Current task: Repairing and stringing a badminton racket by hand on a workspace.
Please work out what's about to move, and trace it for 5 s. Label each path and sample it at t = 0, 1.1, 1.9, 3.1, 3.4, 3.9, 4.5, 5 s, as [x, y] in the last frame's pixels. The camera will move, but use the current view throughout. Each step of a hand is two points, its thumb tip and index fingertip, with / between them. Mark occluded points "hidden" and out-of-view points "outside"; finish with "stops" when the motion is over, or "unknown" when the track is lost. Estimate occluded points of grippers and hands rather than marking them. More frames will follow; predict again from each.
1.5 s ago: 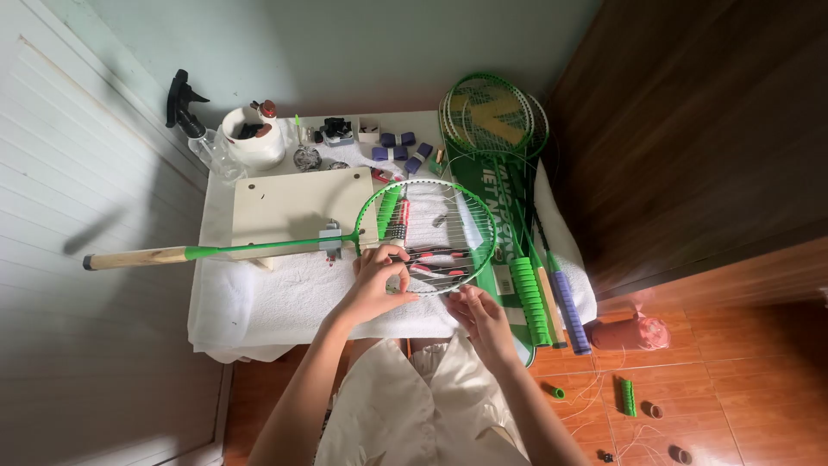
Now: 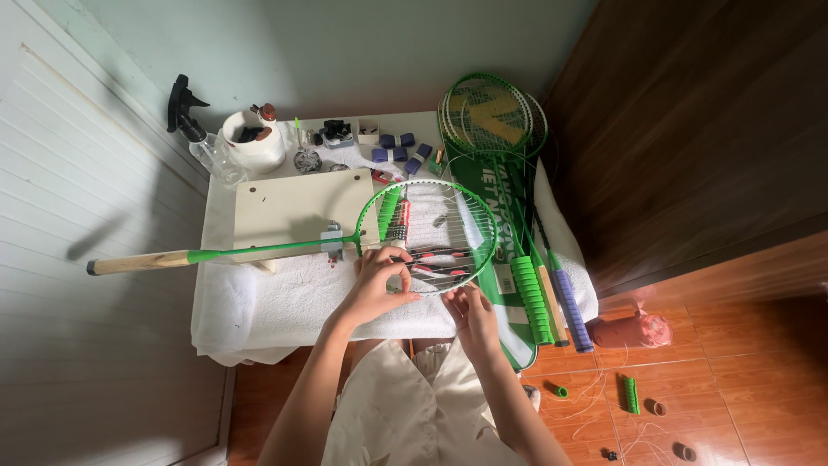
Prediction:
left hand: [417, 301]/[400, 294] [418, 301]/[409, 290] [417, 301]/[409, 278] [395, 251]/[398, 281] [395, 255]/[400, 288] [407, 258]/[406, 274] [384, 240]/[393, 274] [384, 245]/[394, 277]
right hand: [469, 285]/[459, 286] [444, 268]/[445, 283] [444, 259]/[444, 274] [465, 235]/[446, 259] [456, 246]/[448, 260] [452, 246]/[458, 261] [464, 234]/[458, 252] [450, 246]/[450, 257]

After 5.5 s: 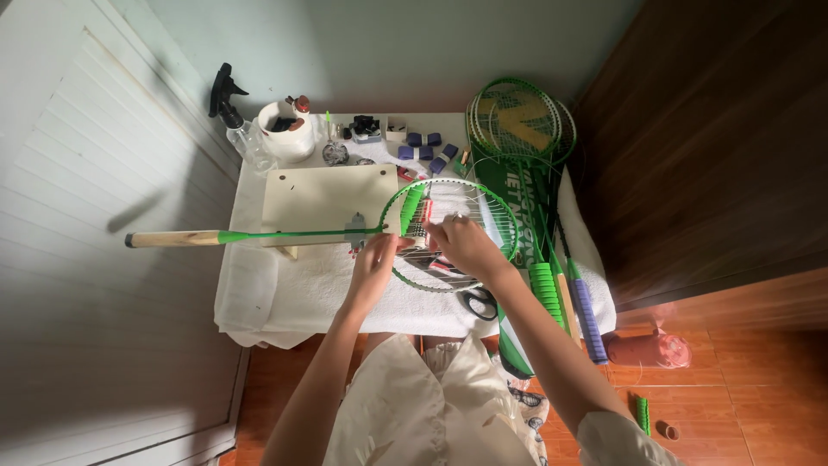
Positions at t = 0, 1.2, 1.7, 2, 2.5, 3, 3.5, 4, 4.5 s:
thin white racket string: [430, 241] [447, 242] [450, 240] [449, 240] [447, 240] [440, 236] stops
left hand: [394, 238]/[408, 242] [410, 242]/[418, 271] [431, 245]/[426, 264] [413, 237]/[419, 265] [403, 236]/[410, 263] [414, 240]/[420, 235] [419, 232]/[413, 241] [403, 216]/[399, 249] [406, 225]/[391, 257]
right hand: [429, 225]/[438, 247] [484, 253]/[486, 251] [478, 250]/[478, 250] [490, 228]/[487, 232] [488, 228]/[484, 238] [455, 240]/[462, 243] [466, 242]/[470, 248] [475, 233]/[474, 241] [489, 217]/[474, 234]

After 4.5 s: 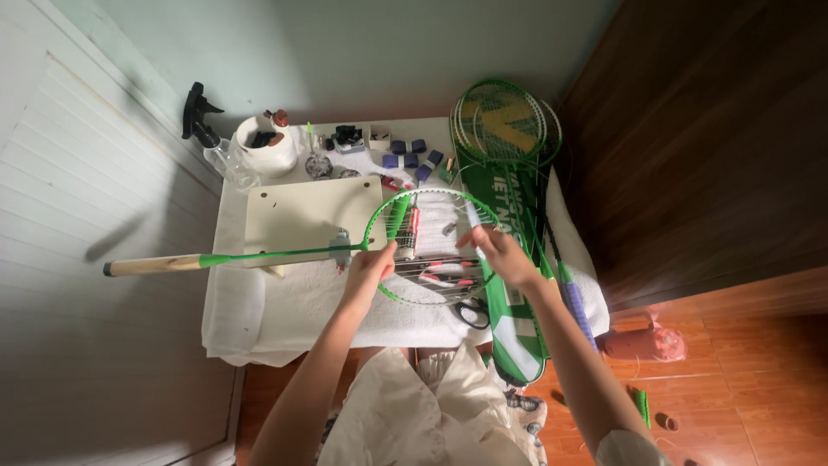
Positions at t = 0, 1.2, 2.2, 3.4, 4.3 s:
left hand: [392, 244]/[378, 277] [390, 240]/[392, 277] [400, 254]/[410, 252] [405, 234]/[394, 266] [377, 240]/[371, 220]
right hand: [474, 232]/[461, 249] [452, 241]/[451, 251] [444, 240]/[449, 249] [444, 250]/[448, 252] [389, 240]/[414, 266]

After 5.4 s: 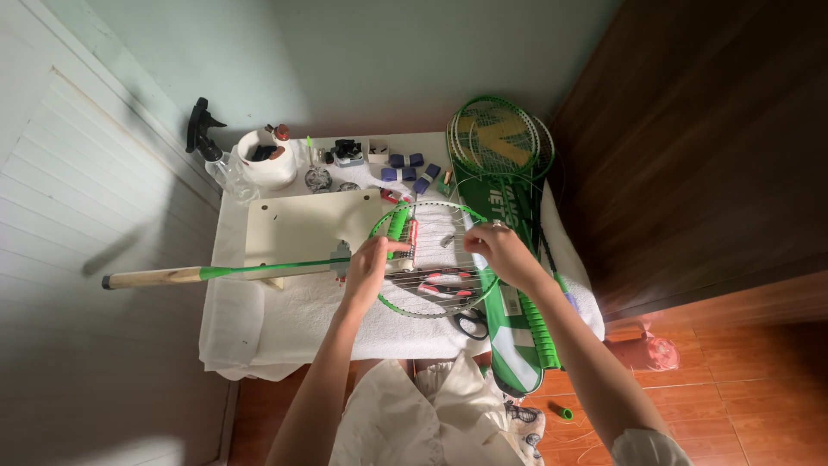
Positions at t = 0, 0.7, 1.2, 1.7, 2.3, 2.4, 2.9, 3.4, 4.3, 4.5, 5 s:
left hand: [382, 238]/[405, 251] [383, 236]/[376, 272] [373, 236]/[391, 272] [377, 238]/[406, 252] [362, 232]/[385, 273] [348, 235]/[381, 273] [362, 237]/[390, 277] [388, 242]/[392, 269] [372, 227]/[362, 260] [388, 231]/[382, 268] [379, 233]/[391, 266]
right hand: [470, 247]/[469, 245] [484, 229]/[475, 230] [458, 248]/[455, 245] [423, 257]/[422, 254] [464, 235]/[460, 236] [466, 236]/[463, 236] [440, 248]/[439, 252] [421, 249]/[429, 248] [455, 247]/[451, 251] [467, 224]/[465, 249] [450, 258]/[446, 252]

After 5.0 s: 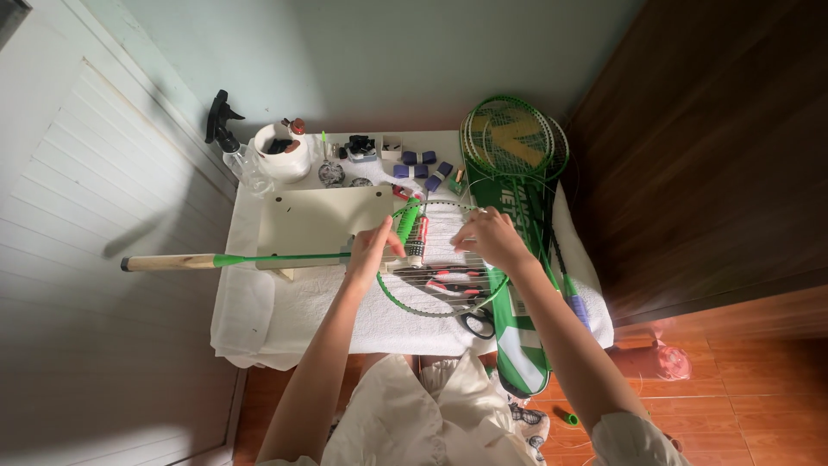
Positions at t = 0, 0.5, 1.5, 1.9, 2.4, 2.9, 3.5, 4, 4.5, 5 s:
left hand: [387, 220]/[398, 254] [395, 220]/[400, 248] [383, 221]/[382, 219] [383, 230]/[378, 233] [382, 227]/[379, 231] [382, 227]/[379, 230] [381, 226]/[378, 228] [382, 225]/[379, 227] [382, 223]/[375, 239] [382, 225]/[379, 245]
right hand: [457, 249]/[453, 242] [468, 241]/[467, 239] [399, 222]/[405, 248] [416, 214]/[423, 245] [460, 251]/[461, 245] [434, 234]/[430, 233] [433, 242]/[433, 238] [424, 244]/[426, 236] [446, 212]/[445, 215] [382, 225]/[402, 242]

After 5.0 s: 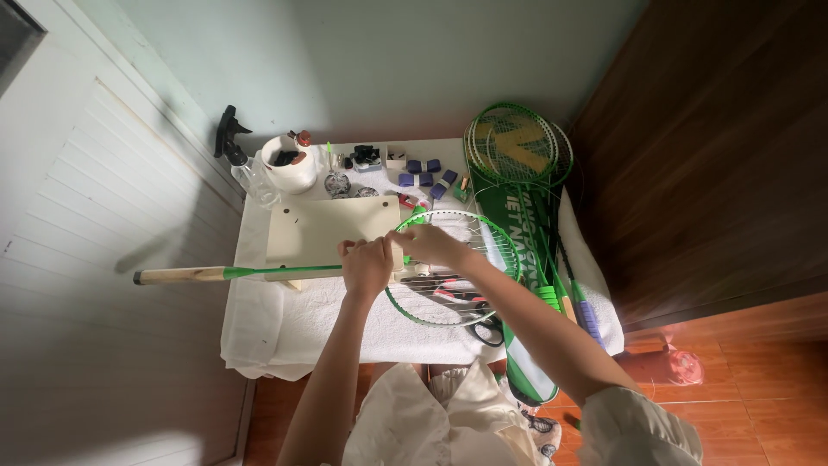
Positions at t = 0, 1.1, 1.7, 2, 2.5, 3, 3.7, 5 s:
left hand: [389, 237]/[385, 256] [380, 221]/[392, 251] [391, 221]/[403, 223] [396, 229]/[393, 225] [393, 232]/[386, 249] [392, 237]/[391, 244] [393, 237]/[388, 244] [400, 225]/[405, 250]
right hand: [389, 236]/[409, 252] [493, 239]/[493, 238] [479, 235]/[477, 234] [465, 227]/[460, 224] [453, 224]/[452, 227] [437, 229]/[432, 234] [466, 226]/[457, 224] [455, 234]/[450, 237]

